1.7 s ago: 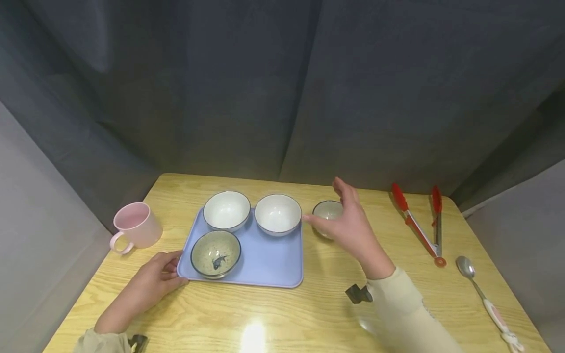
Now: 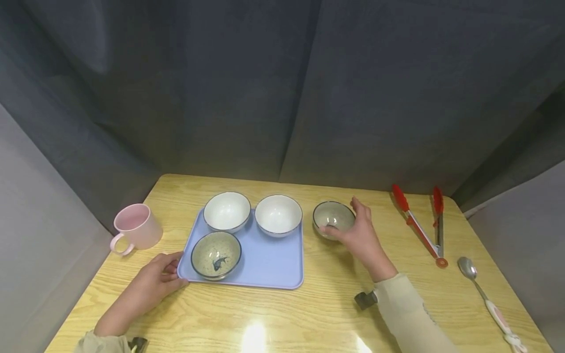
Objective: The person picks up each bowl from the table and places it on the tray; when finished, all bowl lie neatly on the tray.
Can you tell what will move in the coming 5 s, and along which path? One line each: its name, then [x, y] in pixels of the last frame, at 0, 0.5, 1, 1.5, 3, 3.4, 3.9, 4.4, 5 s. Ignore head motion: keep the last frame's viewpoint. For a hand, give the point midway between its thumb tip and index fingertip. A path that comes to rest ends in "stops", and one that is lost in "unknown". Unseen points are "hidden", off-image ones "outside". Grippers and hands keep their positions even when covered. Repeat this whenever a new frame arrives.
beige bowl with blue fish pattern: [334, 221] [334, 221] [334, 220] [335, 220] [336, 223] [332, 222] [322, 227] [310, 236] [292, 248]
right hand: [345, 211] [346, 216] [346, 220] [347, 221] [346, 224] [342, 223] [333, 228] [322, 237] [305, 248]

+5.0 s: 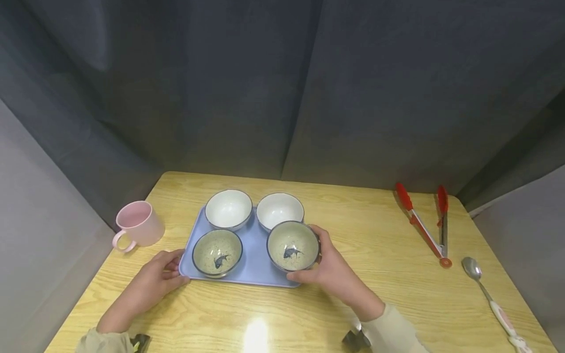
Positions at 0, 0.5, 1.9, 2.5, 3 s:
beige bowl with blue fish pattern: [293, 246] [281, 255] [272, 258] stops
right hand: [307, 247] [293, 253] [285, 255] [293, 255] [296, 252]

